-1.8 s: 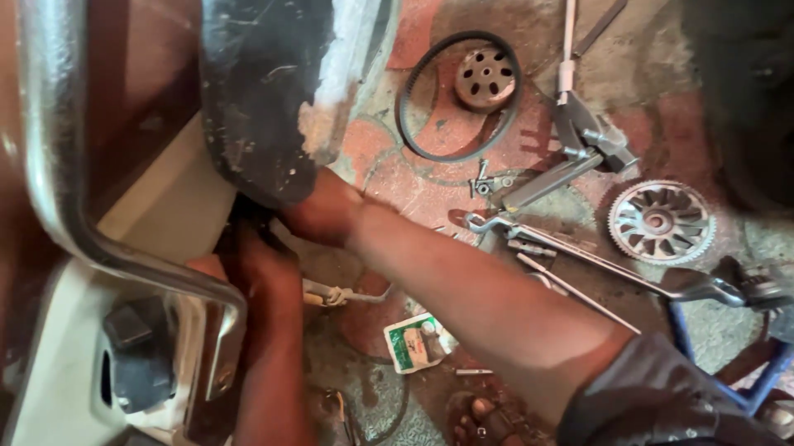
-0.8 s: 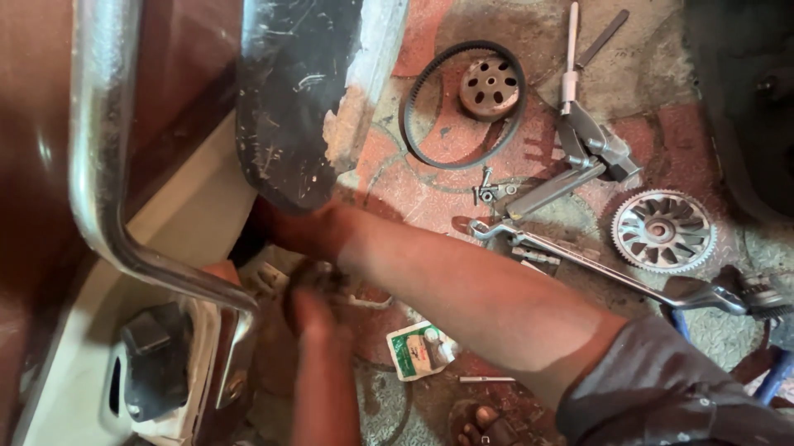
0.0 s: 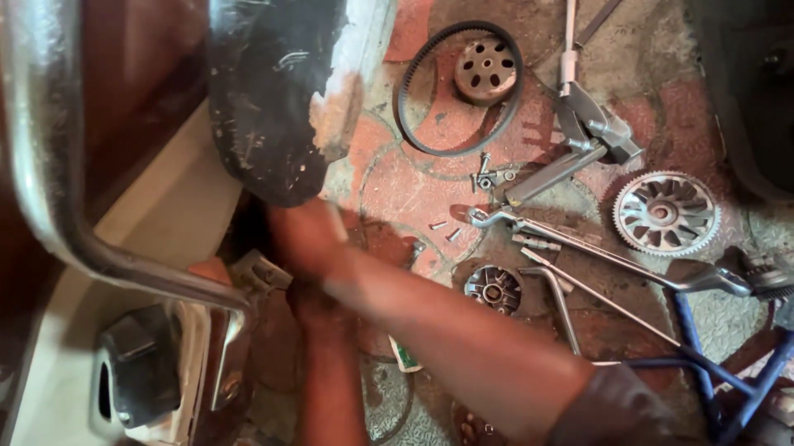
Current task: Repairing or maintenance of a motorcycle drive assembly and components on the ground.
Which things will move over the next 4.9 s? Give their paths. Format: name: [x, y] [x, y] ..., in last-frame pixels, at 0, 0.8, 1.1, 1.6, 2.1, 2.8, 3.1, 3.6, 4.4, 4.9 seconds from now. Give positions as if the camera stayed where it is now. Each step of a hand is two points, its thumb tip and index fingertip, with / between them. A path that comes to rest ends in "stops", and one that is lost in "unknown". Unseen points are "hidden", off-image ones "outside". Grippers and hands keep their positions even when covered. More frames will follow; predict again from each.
metal clutch holder tool with square bar: [586, 136] [586, 136] [586, 136] [586, 136] [586, 136] [586, 136] [586, 136] [586, 136] [513, 105] [517, 111]
small metal gear with shaft: hidden [333, 252] [333, 252] [330, 254] [383, 275] [470, 290] [504, 296] [554, 305] stops
left hand: [299, 252]/[299, 235] [308, 249]/[315, 248] [313, 248]/[318, 248] [305, 246]/[317, 244] [367, 249]/[380, 243] [486, 289]/[488, 281] [483, 304]/[480, 287] [329, 355]/[345, 309] [204, 369]/[223, 321] [184, 348]/[209, 338]
right hand: [269, 217]/[269, 205] [211, 187]/[193, 173] [224, 189]/[201, 172] [189, 202]/[206, 162] [398, 253]/[397, 233] [533, 307]/[546, 285] [525, 319]/[524, 291] [575, 190]/[576, 193] [463, 165]/[468, 151] [472, 134]/[465, 127]

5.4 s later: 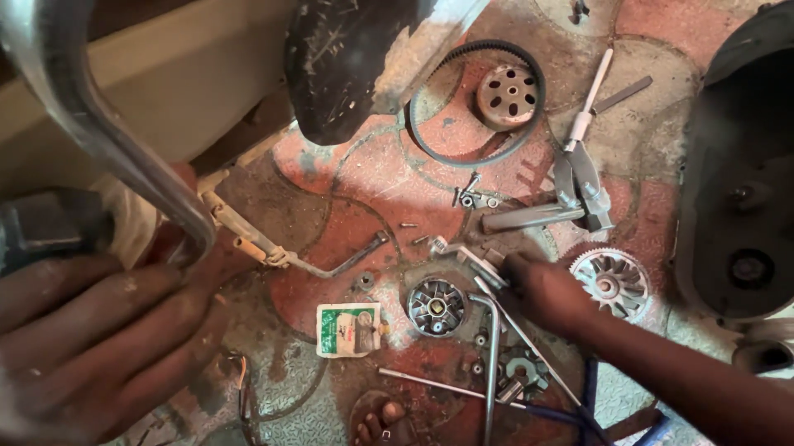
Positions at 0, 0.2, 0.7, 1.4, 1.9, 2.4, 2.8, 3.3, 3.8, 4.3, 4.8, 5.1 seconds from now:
green and white packet: [349, 330] [349, 330] [349, 330] [349, 330] [352, 318] [346, 325] [344, 321] [316, 341] stops
long offset ring wrench: [509, 282] [498, 291] [522, 262] [556, 268] stops
left hand: [180, 320]/[211, 312] [168, 324]/[210, 302] [158, 308]/[202, 295] [128, 343]/[156, 318] [187, 297]/[212, 276] [207, 287]/[235, 249] [145, 290]/[189, 273] [191, 276]/[214, 261] [152, 303]/[152, 295] [125, 319]/[115, 308] [122, 328]/[115, 310] [110, 323]/[107, 307]
right hand: [503, 292]/[506, 276] [493, 297]/[487, 268] [514, 267]/[518, 254] [452, 393]/[446, 373] [362, 347]/[351, 321] [354, 354]/[355, 349] [368, 351]/[363, 338] [335, 382]/[335, 376] [441, 283]/[448, 273] [456, 271]/[463, 265] [459, 326]/[464, 316] [445, 291]/[457, 274]

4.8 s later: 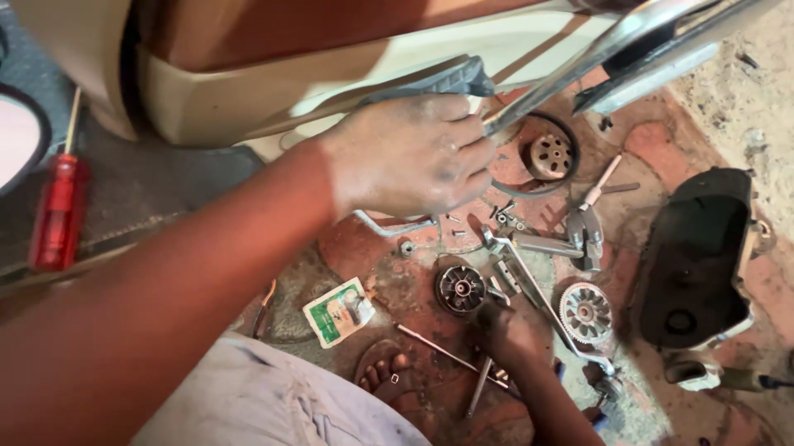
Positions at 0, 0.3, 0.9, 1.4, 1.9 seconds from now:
left hand: [460, 180]/[456, 167] [456, 174]/[452, 164] [454, 169]/[456, 158] [452, 167]/[454, 158] [448, 163]/[455, 152]
right hand: [481, 323]/[483, 318] [475, 294]/[484, 285] [467, 324]/[474, 298] [471, 297]/[485, 297] [469, 311]/[483, 304]

